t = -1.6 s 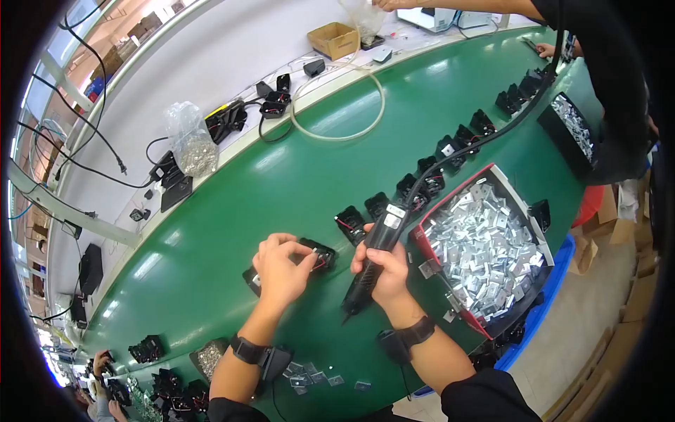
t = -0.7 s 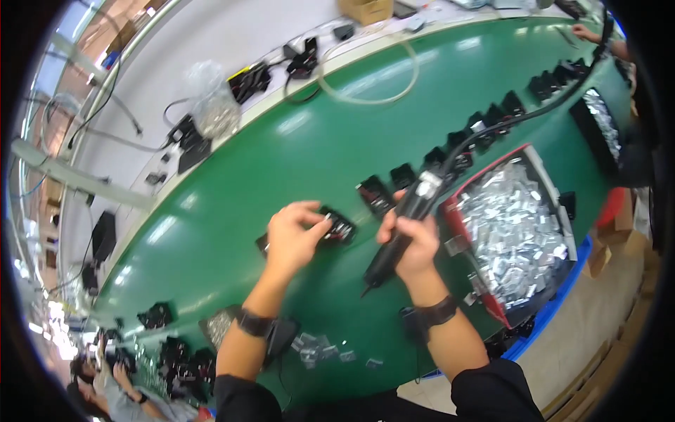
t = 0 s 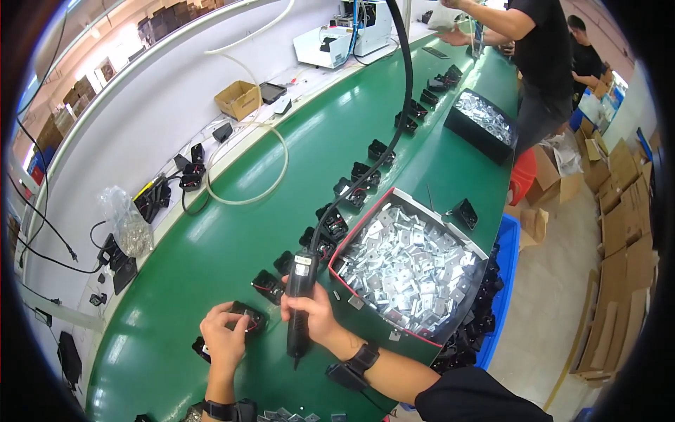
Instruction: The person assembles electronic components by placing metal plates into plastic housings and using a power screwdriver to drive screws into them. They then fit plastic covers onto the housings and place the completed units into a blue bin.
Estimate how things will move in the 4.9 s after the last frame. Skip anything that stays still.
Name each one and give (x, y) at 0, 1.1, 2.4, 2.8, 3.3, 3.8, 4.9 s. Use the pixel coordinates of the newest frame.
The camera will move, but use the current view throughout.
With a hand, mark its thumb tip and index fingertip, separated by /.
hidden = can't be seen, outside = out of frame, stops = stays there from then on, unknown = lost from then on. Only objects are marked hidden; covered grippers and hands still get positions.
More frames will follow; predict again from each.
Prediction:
black power screwdriver: (301, 304) (321, 291) (300, 307) (304, 307) (305, 307) (306, 308) (321, 284)
small square metal plate: (246, 314) (245, 304) hidden (225, 334) stops
black plastic housing: (250, 319) (250, 309) (230, 337) stops
left hand: (245, 320)/(239, 319) (250, 307)/(246, 305) (227, 325)/(223, 320) (223, 344)/(213, 327) (298, 408)/(292, 391) (303, 396)/(293, 379) (296, 408)/(288, 394)
right hand: (292, 300)/(284, 279) (314, 286)/(304, 264) (288, 302)/(282, 283) (293, 301)/(286, 282) (297, 302)/(289, 282) (301, 302)/(292, 282) (317, 268)/(303, 249)

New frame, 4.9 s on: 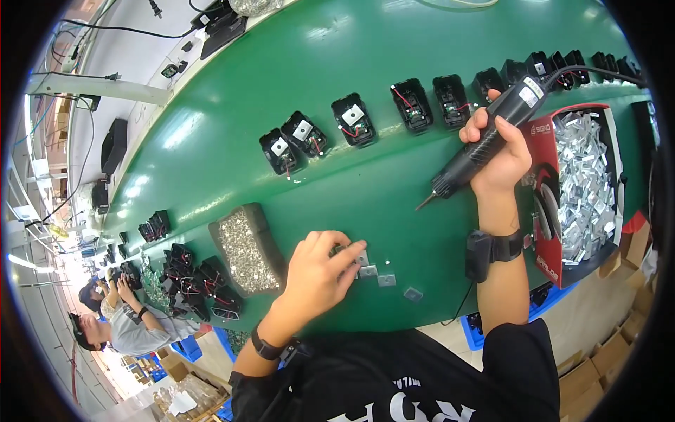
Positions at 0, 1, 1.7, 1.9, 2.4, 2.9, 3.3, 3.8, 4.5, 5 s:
black power screwdriver: (487, 139) (487, 144) (485, 139) (485, 144) (491, 144) (452, 151) (448, 152) (446, 158) (453, 145) (496, 150)
small square metal plate: (362, 257) (384, 223) (412, 90) (406, 102) (410, 102) (406, 127) stops
small square metal plate: hidden hidden hidden hidden hidden hidden hidden hidden (372, 153) (412, 156)
left hand: (351, 265)/(357, 244) (366, 231)/(365, 220) (377, 115)/(373, 107) (375, 123)/(370, 120) (380, 117)/(366, 102) (326, 242)/(333, 221) (293, 278)/(297, 257) (299, 262)/(288, 262) (379, 160)/(375, 149) (407, 160)/(410, 152)
right hand: (501, 119)/(487, 88) (497, 126)/(485, 95) (490, 128)/(477, 98) (490, 130)/(477, 100) (490, 132)/(481, 101) (448, 139)/(446, 113) (447, 138)/(445, 113) (447, 142)/(445, 117) (460, 137)/(453, 109) (502, 137)/(492, 108)

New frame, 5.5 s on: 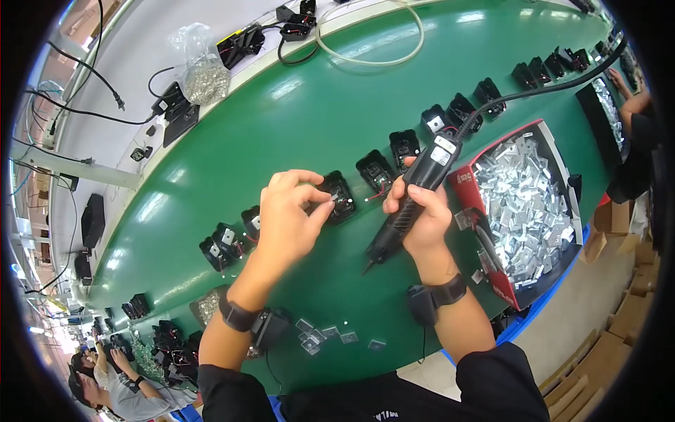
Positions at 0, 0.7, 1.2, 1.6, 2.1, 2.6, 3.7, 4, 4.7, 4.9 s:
black power screwdriver: (413, 199) (387, 205) (384, 203) (383, 203) (389, 206) (409, 197) (404, 196) (399, 192) (384, 207) (383, 205)
small square metal plate: (333, 198) (332, 194) (331, 192) (324, 196) (319, 202) (312, 210) stops
small square metal plate: hidden hidden hidden hidden hidden hidden (332, 193) (336, 179) (321, 196) (321, 196)
black plastic housing: (336, 197) (327, 203) (328, 201) (323, 203) (323, 214) (314, 214) stops
left hand: (325, 205)/(322, 200) (308, 199)/(302, 198) (306, 194)/(294, 184) (308, 199)/(293, 190) (313, 206)/(301, 192) (311, 207)/(305, 180) (326, 204)/(318, 202) (331, 185)/(325, 181) (327, 293)/(335, 283) (310, 349)/(316, 330)
right hand: (416, 187)/(406, 158) (383, 197)/(381, 171) (380, 194)/(376, 168) (378, 195)/(375, 169) (384, 197)/(380, 171) (407, 184)/(402, 157) (409, 183)/(399, 154) (402, 181)/(394, 153) (380, 196)/(376, 170) (379, 195)/(376, 169)

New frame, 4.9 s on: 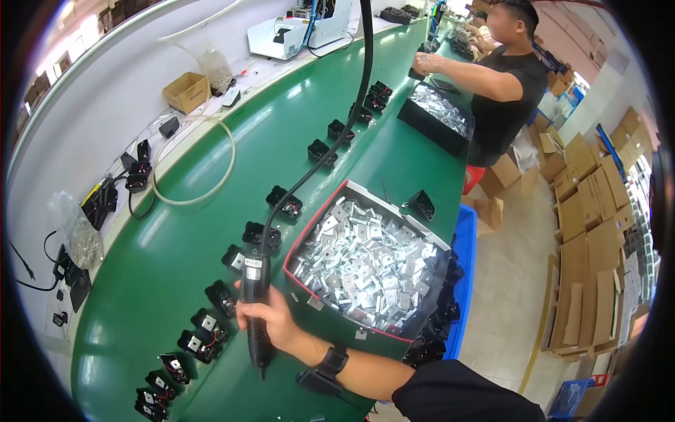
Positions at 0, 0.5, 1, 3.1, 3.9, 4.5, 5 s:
black power screwdriver: (256, 311) (262, 305) (265, 300) hidden (256, 310) (260, 306) (257, 315)
small square metal plate: hidden outside outside (207, 309) (233, 363) (224, 375) (203, 340)
left hand: outside outside outside (216, 318)/(210, 309) (242, 371)/(234, 356) (227, 383)/(222, 378) (208, 344)/(201, 342)
right hand: (247, 306)/(237, 283) (251, 302)/(243, 280) (255, 293)/(244, 271) unknown

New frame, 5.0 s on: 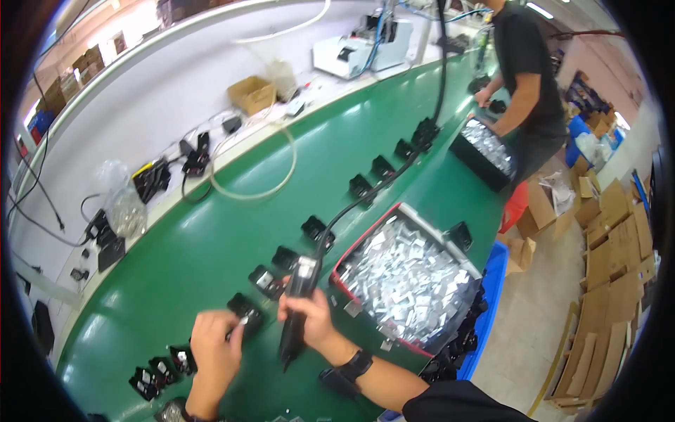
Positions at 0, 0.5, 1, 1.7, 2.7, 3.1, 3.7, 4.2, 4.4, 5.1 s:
black power screwdriver: (298, 308) (311, 296) (312, 292) (307, 305) (336, 319) outside hidden hidden hidden hidden
small square metal plate: (243, 321) (248, 290) (249, 297) (237, 307) stops
left hand: (243, 326)/(237, 324) (246, 299)/(242, 299) (245, 302)/(239, 301) (252, 394)/(243, 380) outside outside outside outside outside outside
right hand: (295, 298)/(289, 278) (307, 286)/(298, 265) (309, 284)/(300, 263) (300, 298)/(295, 276) (322, 319)/(322, 274) outside unknown

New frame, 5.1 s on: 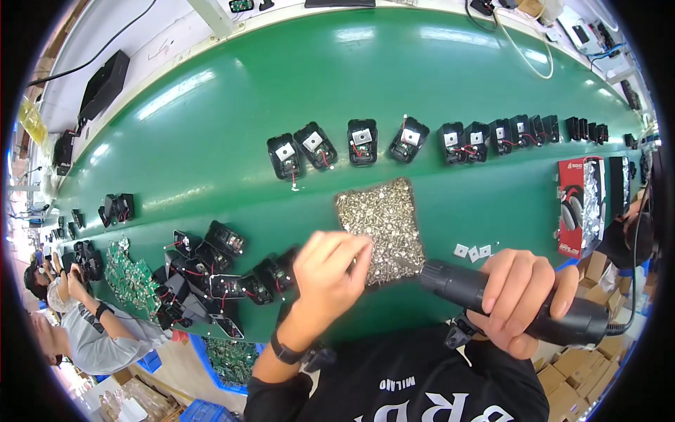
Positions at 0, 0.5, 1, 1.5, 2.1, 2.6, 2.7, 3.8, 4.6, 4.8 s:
black power screwdriver: (514, 302) (525, 303) (522, 306) (519, 311) (503, 298) (251, 138) (247, 121) (242, 108) (501, 335) (505, 342)
black plastic housing: (285, 156) (285, 156) (285, 156) (285, 156) (285, 156) (272, 159) (277, 153) (273, 157) (248, 163) (248, 163)
small silver screw: hidden hidden (376, 235) (394, 264) (376, 260) hidden hidden hidden hidden hidden
left hand: (366, 249)/(366, 238) (347, 233)/(351, 230) (371, 240)/(370, 233) (380, 255)/(387, 257) (375, 236)/(380, 253) (277, 170)/(260, 124) (277, 171)/(264, 127) (273, 175)/(259, 151) (374, 244)/(370, 240) (379, 247)/(376, 241)
right hand: (504, 343)/(563, 305) (515, 341)/(572, 299) (513, 346)/(572, 305) (511, 355)/(579, 314) (526, 355)/(585, 295) (236, 174)/(231, 99) (237, 156)/(230, 87) (224, 153)/(213, 116) (492, 392)/(579, 352) (492, 390)/(563, 365)

